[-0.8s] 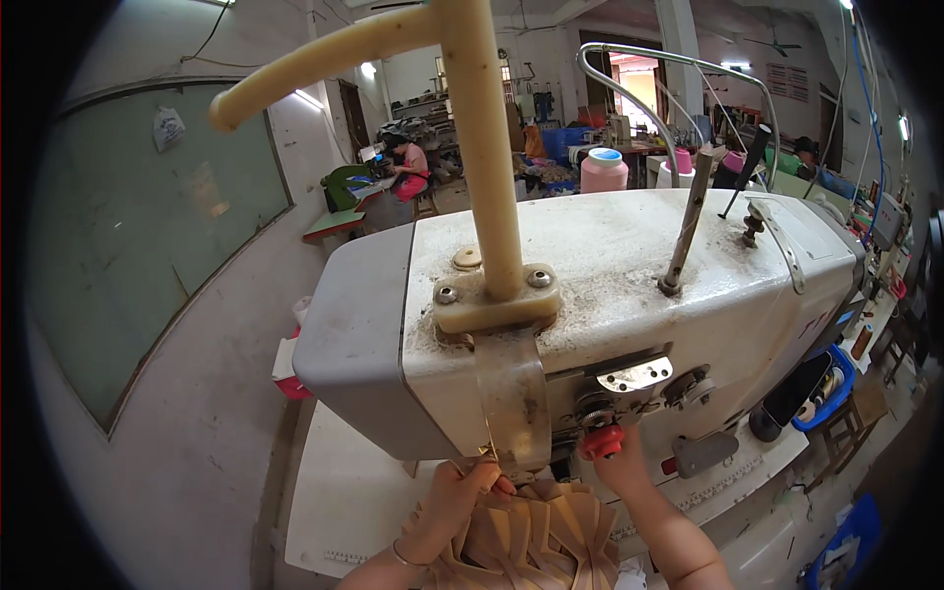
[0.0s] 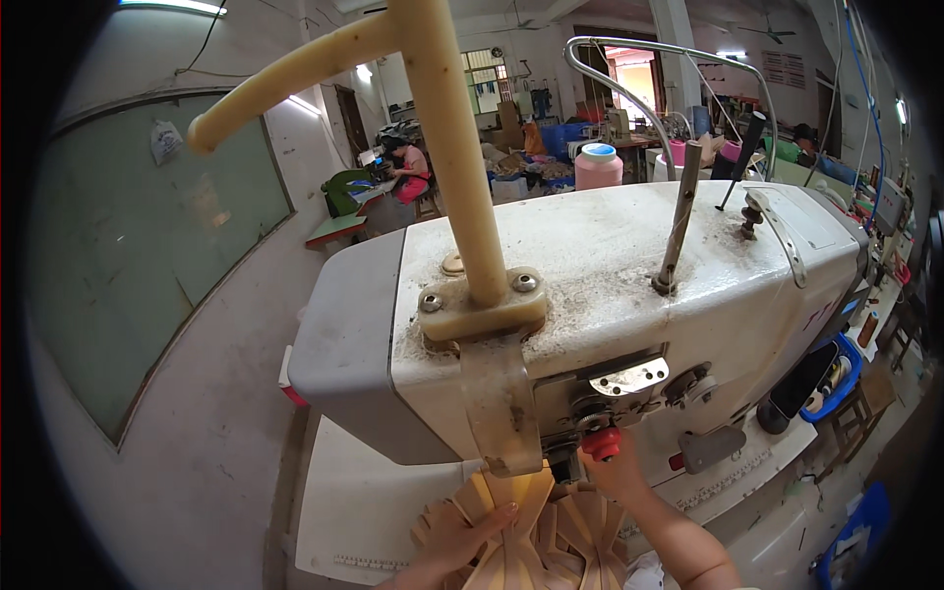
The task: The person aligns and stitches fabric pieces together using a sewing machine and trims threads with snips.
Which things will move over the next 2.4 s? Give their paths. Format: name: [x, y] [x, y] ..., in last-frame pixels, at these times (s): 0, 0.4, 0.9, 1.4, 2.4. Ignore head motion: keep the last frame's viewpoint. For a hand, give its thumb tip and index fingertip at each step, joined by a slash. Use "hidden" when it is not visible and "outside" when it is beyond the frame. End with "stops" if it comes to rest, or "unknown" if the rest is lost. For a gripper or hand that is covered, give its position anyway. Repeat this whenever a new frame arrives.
tan strappy fabric piece: [510, 524] [521, 530] [520, 520] [523, 512] [522, 485]
left hand: [506, 510]/[504, 503] [516, 538]/[497, 512] [524, 504]/[519, 528] [522, 516]/[516, 522] [498, 489]/[503, 500]
right hand: [578, 439]/[580, 444] [562, 463]/[571, 482] [581, 444]/[574, 466] [578, 428]/[579, 424] [590, 455]/[581, 465]

